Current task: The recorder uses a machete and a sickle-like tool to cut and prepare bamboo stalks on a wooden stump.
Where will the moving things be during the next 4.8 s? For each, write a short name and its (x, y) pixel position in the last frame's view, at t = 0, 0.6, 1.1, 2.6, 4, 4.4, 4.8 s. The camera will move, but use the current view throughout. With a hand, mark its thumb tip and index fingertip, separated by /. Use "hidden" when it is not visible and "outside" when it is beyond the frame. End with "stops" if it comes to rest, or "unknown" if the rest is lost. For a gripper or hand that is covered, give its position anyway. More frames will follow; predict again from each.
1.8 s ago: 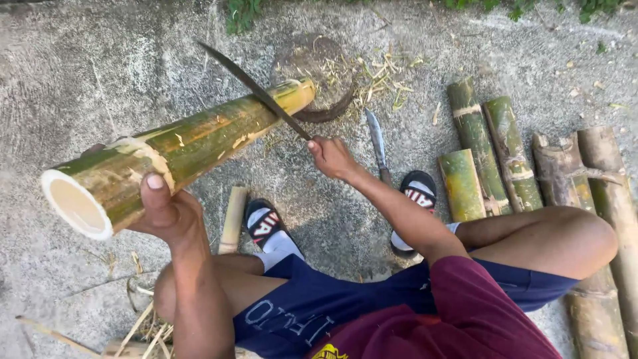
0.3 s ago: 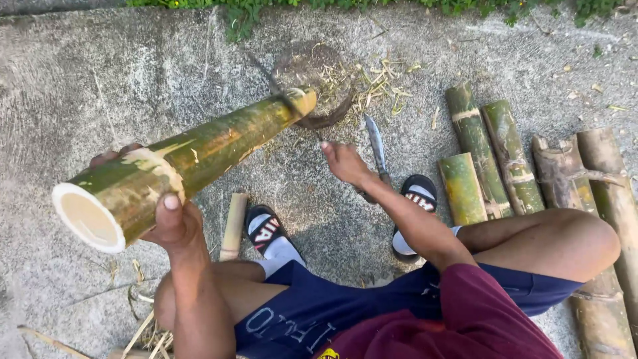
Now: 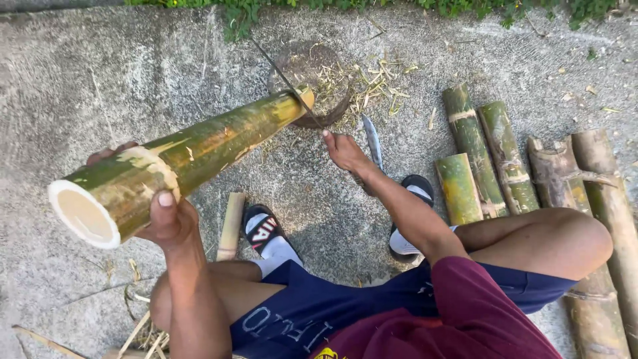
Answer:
dark long-bladed machete: (293, 90) (276, 93) (266, 93) (327, 99) (260, 95) (284, 97) (288, 92)
left hand: (163, 191)/(80, 167) (162, 196)/(78, 176) (164, 186)/(81, 163) (135, 181)/(81, 162) (141, 188)/(68, 176) (153, 191)/(83, 174) (145, 187)/(67, 175)
right hand: (325, 131)/(329, 151) (322, 126)/(330, 147) (318, 140)/(326, 152) (350, 135)/(344, 152) (308, 148)/(313, 164) (319, 138)/(325, 160) (322, 136)/(326, 157)

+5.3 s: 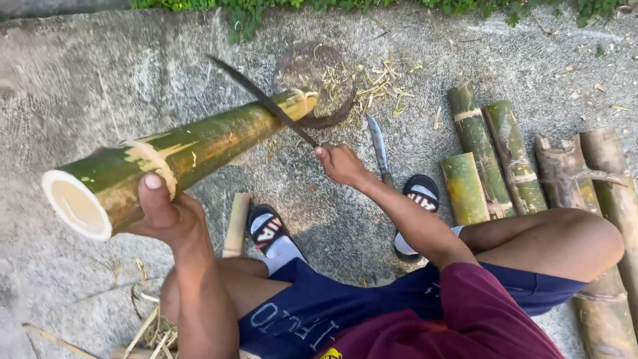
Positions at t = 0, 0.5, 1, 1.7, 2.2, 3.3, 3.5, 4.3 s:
dark long-bladed machete: (266, 102) (288, 102) (265, 100) (296, 99) (278, 99) (296, 92) (268, 101) (281, 109)
left hand: (152, 180)/(85, 163) (153, 179)/(83, 168) (143, 179)/(91, 168) (153, 179)/(77, 174) (149, 184)/(77, 175) (144, 179)/(86, 173) (153, 178)/(91, 169) (137, 178)/(82, 172)
right hand: (321, 145)/(327, 161) (326, 142)/(331, 156) (310, 149)/(311, 155) (326, 136)/(331, 159) (320, 145)/(325, 164) (326, 131)/(330, 152) (315, 146)/(322, 154) (321, 144)/(327, 156)

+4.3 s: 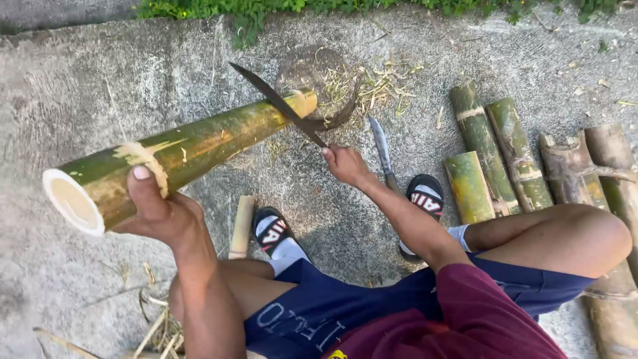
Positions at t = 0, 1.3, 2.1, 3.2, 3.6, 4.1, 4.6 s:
long green bamboo stalk: (182, 152) (185, 152) (195, 149) stops
dark long-bladed machete: (283, 108) (308, 102) (335, 106) (280, 99) (286, 97) (267, 96) (270, 101)
left hand: (142, 172)/(88, 167) (150, 172)/(96, 166) (139, 180)/(45, 174) (148, 185)/(53, 189) (147, 184)/(48, 183) (151, 179)/(54, 181) (147, 178)/(54, 179)
right hand: (324, 143)/(329, 154) (338, 143)/(336, 156) (355, 146)/(355, 166) (320, 143)/(325, 163) (321, 138)/(328, 155) (320, 142)/(327, 163) (314, 148)/(320, 157)

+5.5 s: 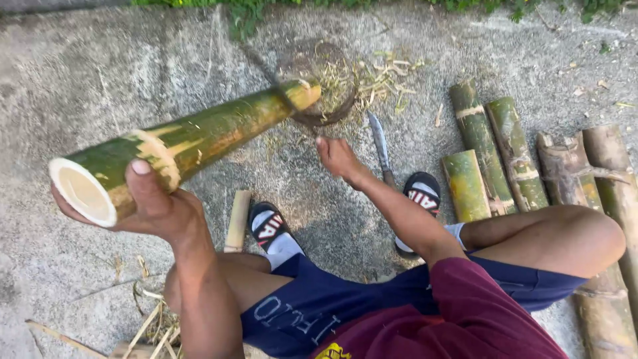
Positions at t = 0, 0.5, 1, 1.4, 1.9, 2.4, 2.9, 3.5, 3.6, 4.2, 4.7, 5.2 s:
dark long-bladed machete: (284, 96) (304, 90) (326, 97) (279, 104) (320, 97) (322, 104) (298, 94) (309, 99) (324, 105) (306, 100) (286, 107) (304, 105)
left hand: (144, 168)/(49, 178) (144, 167)/(53, 179) (140, 171)/(58, 178) (114, 181)/(34, 185) (120, 178)/(32, 182) (128, 177)/(43, 184) (115, 170)/(34, 183) (119, 168)/(37, 186) (127, 175)/(47, 187) (129, 188)/(38, 193) (139, 188)/(52, 187) (141, 184)/(54, 184)
right hand: (318, 139)/(323, 155) (332, 129)/(332, 147) (347, 130)/(350, 155) (325, 147)/(332, 158) (341, 125)/(347, 145) (341, 128)/(344, 142) (332, 139)/(334, 152) (335, 137)/(338, 149) (343, 131)/(346, 146) (335, 134)/(339, 157) (330, 140)/(337, 154) (334, 151)/(341, 161)

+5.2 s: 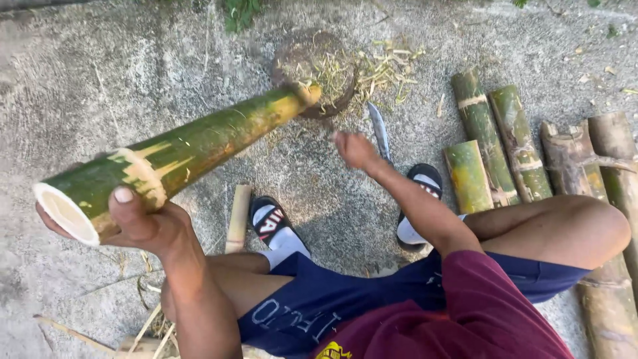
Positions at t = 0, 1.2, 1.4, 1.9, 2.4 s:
dark long-bladed machete: (302, 97) (281, 97) (319, 91) (306, 94) (329, 89)
left hand: (128, 191)/(36, 190) (125, 186)/(31, 187) (131, 193)/(40, 191) (119, 192)/(28, 191) (112, 193)/(6, 189)
right hand: (333, 145)/(340, 155) (330, 137)/(337, 148) (343, 121)/(350, 143) (341, 129)/(346, 153) (353, 130)/(349, 142)

